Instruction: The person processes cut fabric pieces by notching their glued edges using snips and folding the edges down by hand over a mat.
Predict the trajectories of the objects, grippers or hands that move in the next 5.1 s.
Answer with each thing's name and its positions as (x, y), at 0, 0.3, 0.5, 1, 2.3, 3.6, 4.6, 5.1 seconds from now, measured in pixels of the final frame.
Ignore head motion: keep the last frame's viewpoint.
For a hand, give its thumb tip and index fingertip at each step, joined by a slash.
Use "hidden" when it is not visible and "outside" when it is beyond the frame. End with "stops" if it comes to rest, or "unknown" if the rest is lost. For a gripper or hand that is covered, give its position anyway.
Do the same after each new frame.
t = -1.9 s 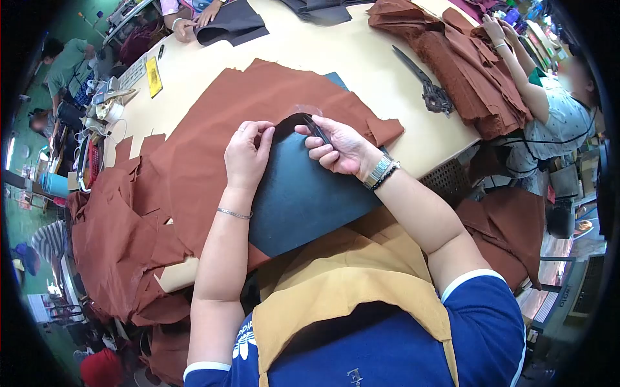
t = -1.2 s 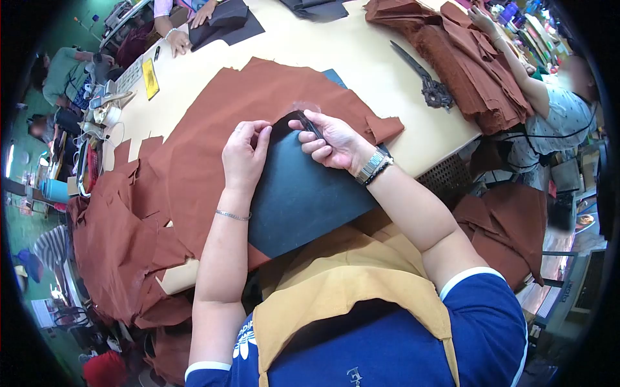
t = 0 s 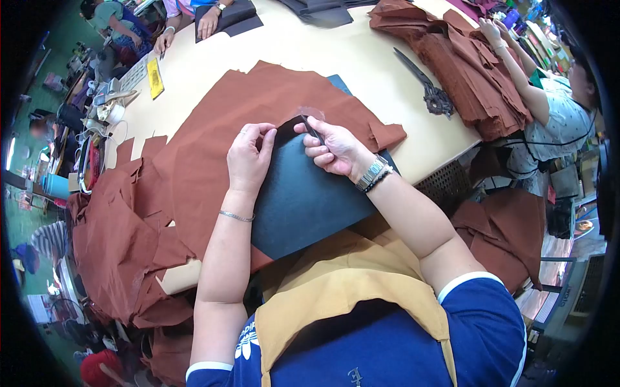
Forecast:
small black thread snips: (311, 129) (310, 129) (347, 131) (418, 103) stops
rust-brown fabric piece with U-shaped cutout: (228, 131) (229, 131) (226, 131) (207, 156) (242, 188) (247, 197) (248, 197) (262, 201)
left hand: (272, 131)/(270, 129) (275, 132)/(272, 130) (278, 138)/(274, 129) (253, 140)/(219, 111) (327, 160)/(308, 145) (273, 154)/(280, 153) (258, 147)/(263, 144) (240, 184)/(225, 158)
right hand: (312, 115)/(298, 130) (311, 115)/(296, 128) (347, 105)/(326, 115) (353, 129)/(355, 109) (331, 141)/(316, 131) (315, 161)/(305, 151) (305, 161)/(289, 150) (360, 135)/(353, 130)

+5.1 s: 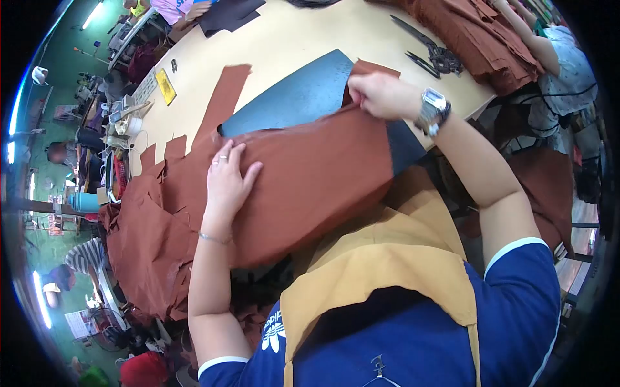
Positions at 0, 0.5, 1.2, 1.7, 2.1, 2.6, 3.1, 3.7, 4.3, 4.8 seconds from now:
rust-brown fabric piece with U-shaped cutout: (281, 179) (334, 162) (331, 165) (327, 174) (326, 177) (325, 178) (331, 168) (330, 171) (326, 170) (322, 164)
left hand: (258, 166)/(241, 145) (346, 179)/(331, 145) (294, 153)/(295, 146) (284, 170)/(286, 162) (279, 180)/(281, 171) (279, 181)/(280, 172) (278, 182)/(278, 174) (252, 194)/(257, 189) (241, 196)/(247, 193) (233, 198)/(237, 195)
right hand: (367, 102)/(360, 98) (331, 106)/(322, 97) (331, 122)/(318, 110) (320, 144)/(308, 125) (319, 150)/(300, 139) (319, 162)/(287, 157) (300, 171)/(283, 164) (300, 178)/(275, 176) (294, 181)/(264, 182) (293, 179)/(254, 185)

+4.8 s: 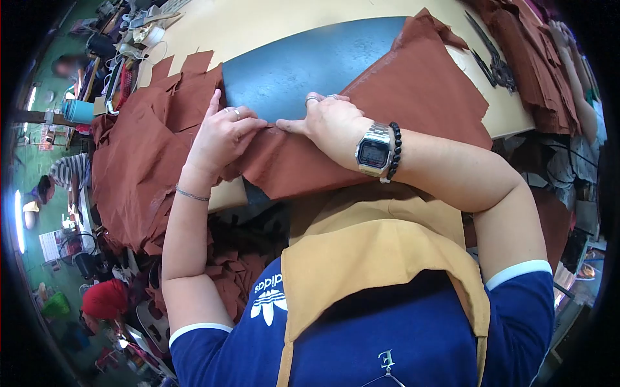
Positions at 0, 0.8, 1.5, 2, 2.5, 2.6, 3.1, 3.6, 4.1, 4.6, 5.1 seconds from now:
rust-brown fabric piece with U-shaped cutout: (368, 121) (342, 142) (139, 290) (191, 300) (191, 300) (191, 300) (191, 300) hidden hidden hidden hidden
rust-brown fabric piece with U-shaped cutout: hidden hidden hidden hidden (127, 177) (127, 177) (127, 161) (268, 62) (343, 40) (350, 38) (378, 36)
loose heap of rust-brown fabric pieces: (140, 160) (140, 160) (140, 160) (140, 160) (140, 160) (140, 160) (140, 160) (140, 160) (140, 160) (140, 160) (143, 141)
left hand: (254, 128)/(260, 125) (285, 178)/(267, 178) (118, 370)/(112, 359) (175, 260)/(163, 256) (127, 215)/(125, 214) (152, 158)/(139, 161) (135, 126)/(148, 129) (340, 72)/(333, 35) (225, 124)/(202, 104) (246, 108)/(237, 85) (109, 126)/(92, 132)
right hand: (331, 126)/(283, 120) (354, 129)/(346, 103) (370, 93)/(363, 72) (370, 97)/(365, 77) (369, 96)/(365, 79) (369, 96)/(366, 79) (367, 95)/(367, 75) (374, 64)/(368, 47) (468, 38)/(469, 29) (457, 50)/(458, 35) (471, 47)/(468, 35)

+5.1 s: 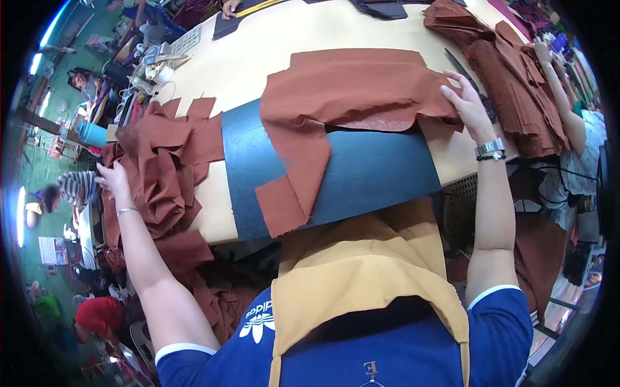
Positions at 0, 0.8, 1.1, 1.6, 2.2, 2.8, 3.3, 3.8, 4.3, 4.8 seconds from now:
small black thread snips: (461, 105) (461, 105) (461, 105) (461, 105) (461, 105) (461, 105) (472, 110) (312, 181) (326, 163) (316, 154)
rust-brown fabric piece with U-shaped cutout: (354, 89) (355, 109) (362, 99) (286, 93) (288, 90) (305, 91) (295, 89) (297, 90) (301, 90) (303, 88)
loose heap of rust-brown fabric pieces: (150, 174) (158, 189) stops
left hand: (121, 155)/(105, 157) (270, 153)/(249, 104) (327, 125)/(315, 89) (271, 132)/(246, 106) unknown
right hand: (443, 87)/(442, 75) (461, 132)/(462, 112) (456, 110)/(457, 90) (399, 93)/(408, 73) (393, 91)/(388, 82) (448, 150)/(456, 145) (466, 103)/(464, 99) (296, 191)/(303, 175) (314, 144)/(309, 164) (310, 140)/(302, 162)

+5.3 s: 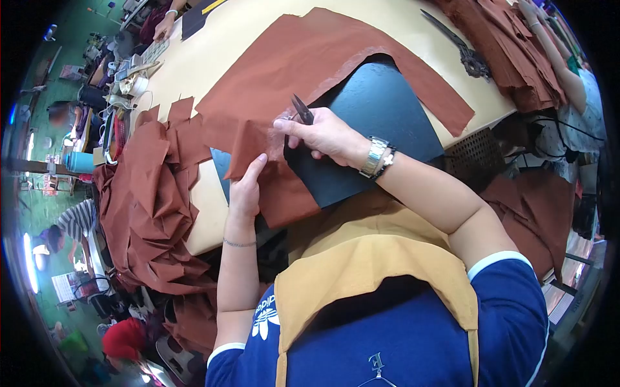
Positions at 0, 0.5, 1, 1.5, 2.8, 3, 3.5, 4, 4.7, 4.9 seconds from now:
small black thread snips: (304, 112) (313, 107) (311, 147) (308, 140) (306, 143) (310, 143) (369, 122) (392, 91) (369, 73) (370, 75)
rust-brown fabric piece with U-shaped cutout: (283, 66) (283, 68) (281, 73) (283, 72) (281, 74) (281, 75) (286, 91) (287, 85) (271, 87) (269, 89)
left hand: (259, 155)/(259, 139) (258, 152)/(257, 136) (253, 147)/(259, 134) (256, 149)/(262, 136) (257, 150)/(262, 135) (256, 149)/(261, 135) (251, 206)/(250, 199) (348, 87)/(344, 81) (323, 89)/(322, 87) (321, 88)/(320, 85)
right hand: (277, 121)/(286, 135) (287, 116)/(290, 126) (301, 126)/(301, 154) (300, 123)/(297, 148) (298, 127)/(298, 152) (302, 128)/(301, 153) (361, 103)/(352, 125) (390, 75)/(374, 89) (368, 61)/(356, 75) (370, 63)/(359, 77)

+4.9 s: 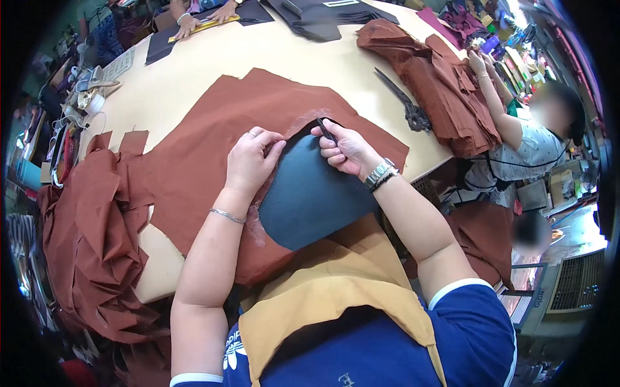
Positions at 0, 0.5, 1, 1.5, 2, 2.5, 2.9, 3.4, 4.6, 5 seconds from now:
small black thread snips: (326, 133) (327, 135) (324, 133) (326, 136) (342, 140) (380, 128) (402, 121) stops
rust-brown fabric piece with U-shaped cutout: (225, 135) (223, 137) (222, 136) (222, 136) (219, 142) (211, 166) (231, 179) (242, 204) (257, 206) (254, 207)
left hand: (280, 142)/(279, 139) (280, 142)/(278, 139) (280, 143)/(278, 139) (280, 142)/(278, 139) (283, 148)/(279, 141) (255, 140)/(221, 111) (243, 187)/(216, 141) (317, 185)/(306, 158) (273, 159)/(288, 160) (256, 150)/(269, 149)
right hand: (326, 121)/(315, 133) (325, 121)/(314, 135) (323, 121)/(312, 135) (324, 123)/(313, 137) (340, 115)/(327, 131) (362, 123)/(367, 110) (349, 159)/(344, 143) (384, 96)/(373, 89) (327, 168)/(317, 160) (316, 174)/(304, 159)

